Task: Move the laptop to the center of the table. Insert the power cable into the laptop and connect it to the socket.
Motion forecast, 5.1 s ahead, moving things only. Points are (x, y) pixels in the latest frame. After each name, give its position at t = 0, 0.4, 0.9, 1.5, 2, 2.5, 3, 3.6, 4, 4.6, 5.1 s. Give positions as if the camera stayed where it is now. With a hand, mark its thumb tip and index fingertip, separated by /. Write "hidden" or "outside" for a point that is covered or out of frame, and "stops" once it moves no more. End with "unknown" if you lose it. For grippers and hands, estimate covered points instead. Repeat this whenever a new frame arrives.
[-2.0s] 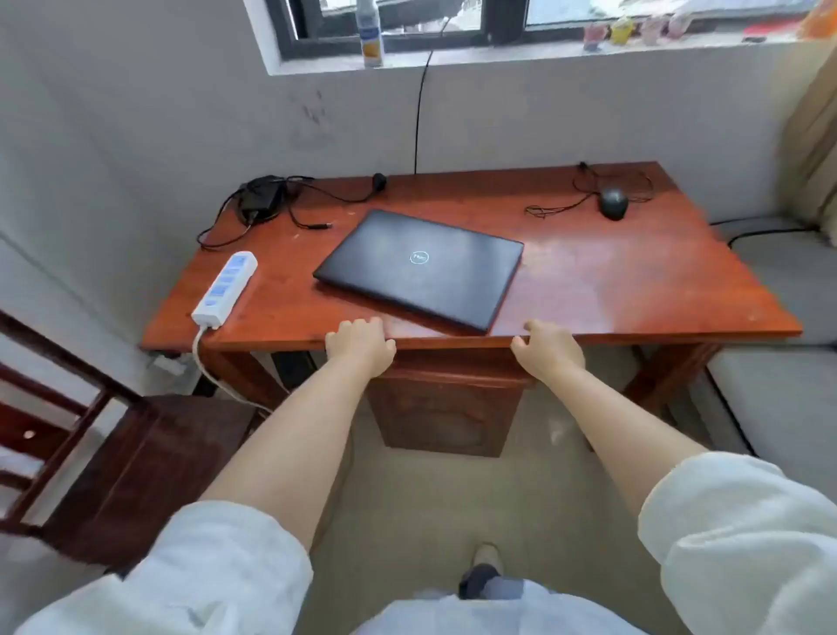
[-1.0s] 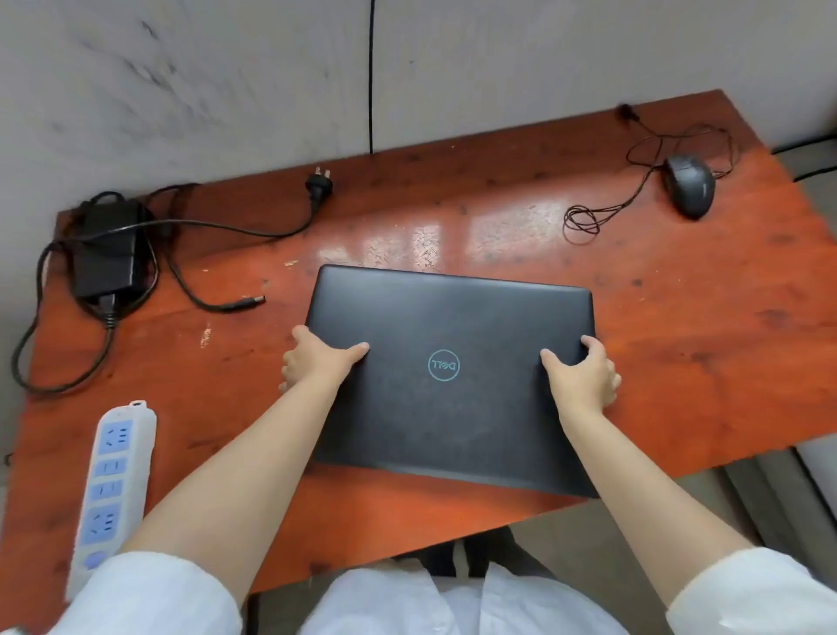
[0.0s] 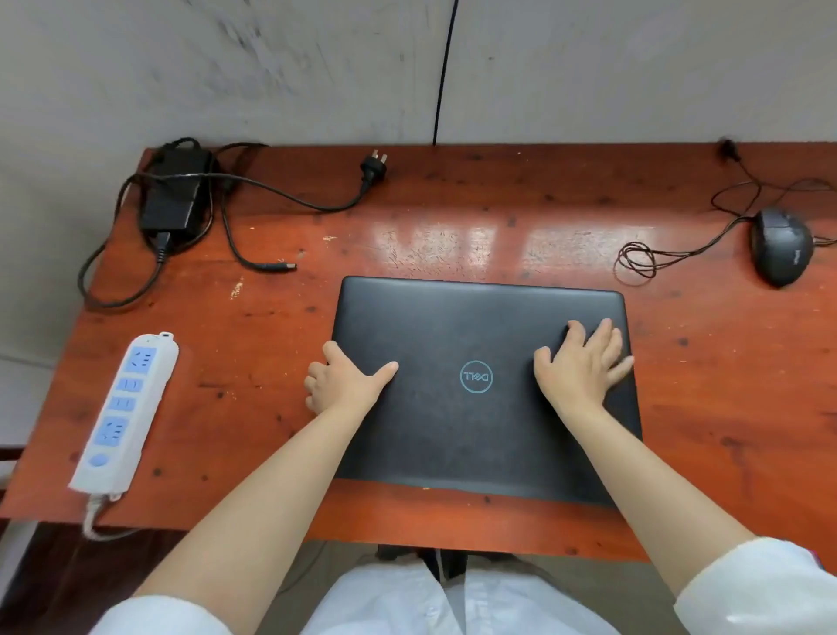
black power adapter with cable: (177, 191) (177, 191) (170, 190) (154, 183) (159, 183) (157, 181) (160, 178) (170, 176) (179, 183) (159, 184) (138, 195)
left hand: (386, 361)/(330, 350) (271, 315)/(256, 300) (261, 296)/(259, 289) (278, 322)/(272, 314) (293, 317)/(292, 309) (312, 291)/(314, 293) (302, 313)/(296, 307) (344, 207)/(346, 199) (373, 180)/(361, 164) (214, 274)/(206, 250) (81, 353)/(89, 342)
right hand: (548, 353)/(571, 329) (365, 305)/(374, 278) (363, 295)/(377, 282) (367, 294)/(377, 280) (367, 296)/(377, 282) (368, 298)/(376, 283) (359, 304)/(382, 293) (381, 294)/(401, 269) (387, 296)/(408, 299) (388, 292)/(401, 271) (213, 383)/(227, 348)

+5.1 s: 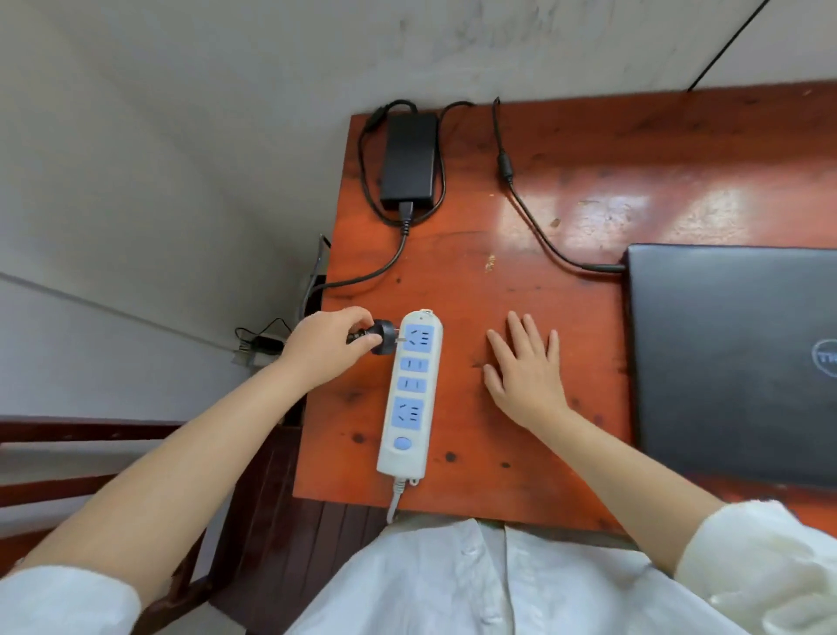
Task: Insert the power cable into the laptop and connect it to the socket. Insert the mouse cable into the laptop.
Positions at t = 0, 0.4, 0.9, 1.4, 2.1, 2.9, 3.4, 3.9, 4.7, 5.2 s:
left hand: (376, 331)/(371, 319) (403, 314)/(398, 314) (403, 321)/(382, 340) (400, 324)/(389, 335) (405, 315)/(385, 328) (412, 324)/(405, 329) (537, 335)/(521, 308) outside outside outside
right hand: (489, 363)/(493, 326) (488, 369)/(493, 334) (489, 369)/(493, 334) (489, 369)/(495, 333) (486, 365)/(493, 329) (496, 381)/(497, 345) (761, 360)/(743, 333) outside outside outside

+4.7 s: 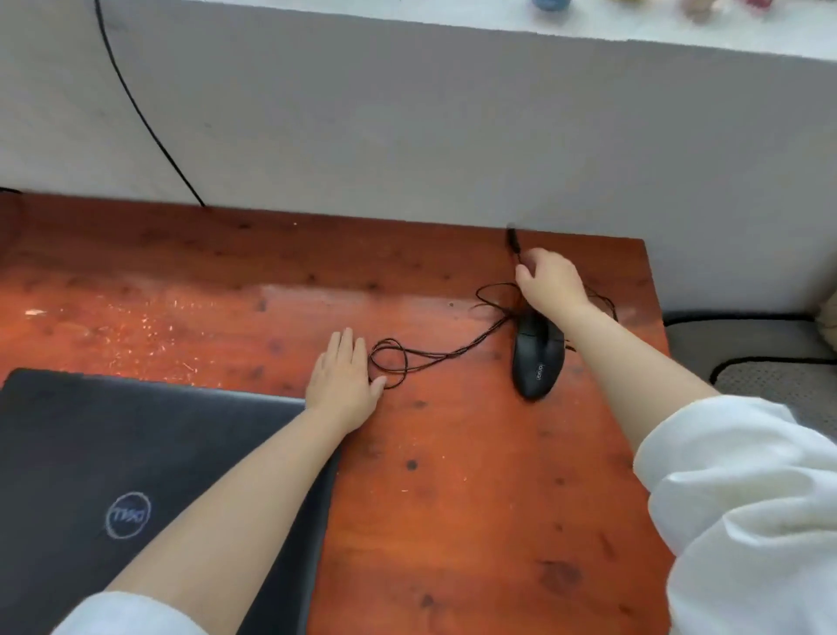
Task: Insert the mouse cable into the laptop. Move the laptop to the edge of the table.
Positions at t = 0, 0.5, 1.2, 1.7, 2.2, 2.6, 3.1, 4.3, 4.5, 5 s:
black wired mouse: (538, 356) (533, 348) (499, 405) (499, 406) (499, 407) (498, 406) (498, 405) (455, 566) (415, 583) (406, 590)
left hand: (382, 367)/(357, 328) (364, 358)/(343, 320) (280, 467)/(257, 426) (280, 469)/(259, 429) (280, 468)/(258, 427) (281, 469)/(259, 428) (283, 468)/(259, 428) (284, 486)/(273, 437) (229, 532)/(234, 473) outside/(115, 579)
right hand: (523, 265)/(526, 261) (499, 235)/(488, 227) (370, 472)/(375, 459) (372, 456)/(381, 454) (375, 472)/(382, 474) (369, 478)/(384, 474) (375, 491)/(381, 486) (428, 590)/(441, 528) (378, 592)/(410, 542) (362, 616)/(400, 558)

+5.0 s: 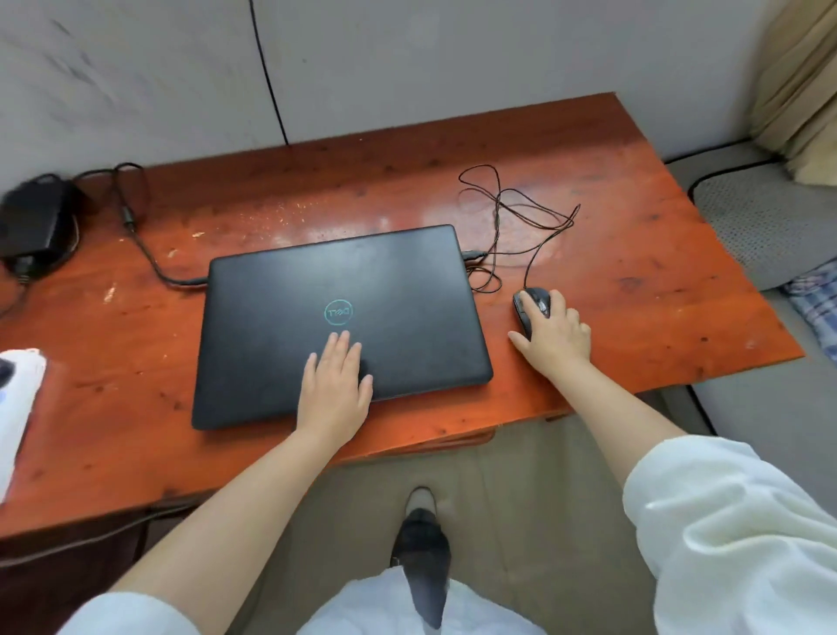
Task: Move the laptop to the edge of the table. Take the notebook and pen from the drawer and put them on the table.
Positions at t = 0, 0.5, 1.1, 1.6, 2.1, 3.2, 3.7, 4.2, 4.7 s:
black wired mouse: (535, 312) (541, 328) stops
wooden cabinet drawer: hidden (385, 454) (385, 454) (385, 454) (385, 454) (385, 454) (388, 477) (385, 524) (387, 547)
left hand: (365, 370)/(352, 337) (285, 518)/(247, 479) (271, 418)/(201, 396) (265, 412)/(204, 394) (315, 523)/(290, 501) (288, 468)/(261, 462) (301, 486)/(262, 486) (341, 525)/(331, 512) (362, 565)/(355, 558)
right hand: (513, 331)/(525, 292) (456, 434)/(471, 388) (427, 387)/(464, 334) (430, 379)/(465, 330) (437, 501)/(457, 475) (461, 431)/(495, 421) (469, 453)/(493, 438) (437, 500)/(457, 482) (425, 550)/(433, 543)

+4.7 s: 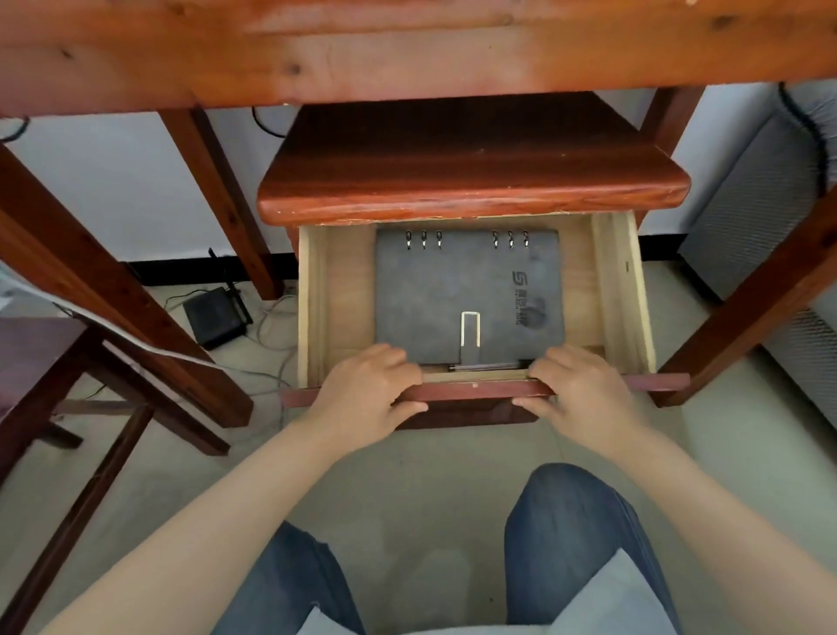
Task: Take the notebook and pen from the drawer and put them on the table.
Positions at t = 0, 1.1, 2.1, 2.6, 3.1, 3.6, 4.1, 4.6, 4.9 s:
wooden cabinet drawer: (473, 340) (478, 318) (478, 318) (478, 318) (478, 318) (480, 336) (480, 301) (473, 252) (479, 248)
gray ring-bound notebook: (468, 296) (468, 299) (532, 278) (542, 109) (471, 155) (474, 152) (471, 134) (466, 137) (465, 154)
pen with black cap: (487, 367) (531, 283) (637, 220) (716, 38) (527, 313) (517, 408) (503, 398) (484, 317) (602, 251)
left hand: (410, 416)/(401, 397) (426, 337)/(382, 311) (463, 307)/(438, 294) (441, 147)/(434, 113) (426, 226)/(421, 171) (437, 200)/(445, 143) (409, 182)/(412, 141) (394, 189)/(397, 149) (427, 205)/(399, 177)
right hand: (525, 420)/(546, 395) (528, 323)/(537, 319) (613, 245)/(619, 276) (664, 85)/(636, 123) (520, 329)/(586, 337) (542, 350)/(559, 384) (556, 410)/(524, 334) (509, 296)/(494, 250) (545, 244)/(520, 243)

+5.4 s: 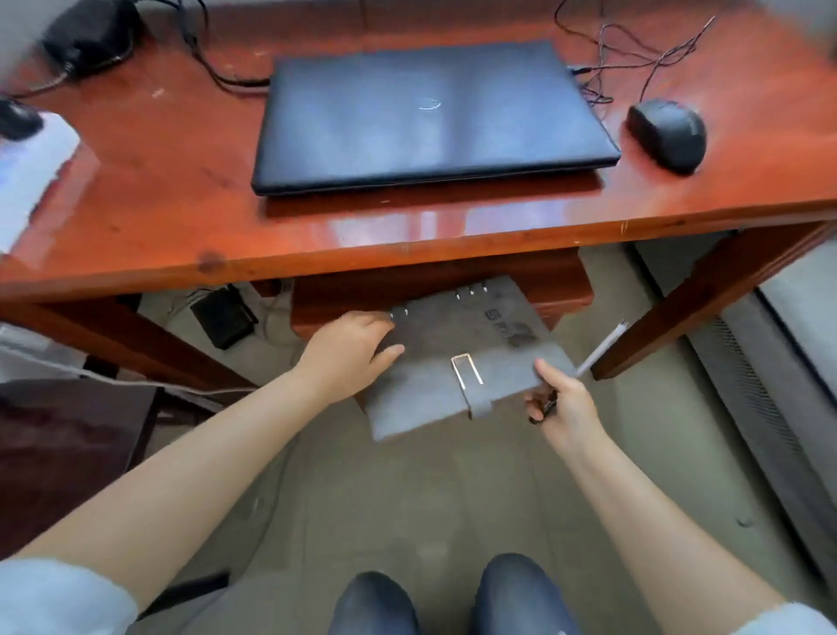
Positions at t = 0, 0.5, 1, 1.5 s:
gray ring-bound notebook: (458, 356) (305, 349) (128, 216) (152, 164)
pen with black cap: (588, 363) (508, 143) (191, 70) (204, 80)
left hand: (400, 345)/(389, 312) (209, 292)/(219, 324) (16, 183)/(23, 221) (83, 143)/(71, 131)
right hand: (530, 363)/(531, 367) (422, 200)/(425, 215) (213, 131)/(205, 122) (218, 105)/(213, 115)

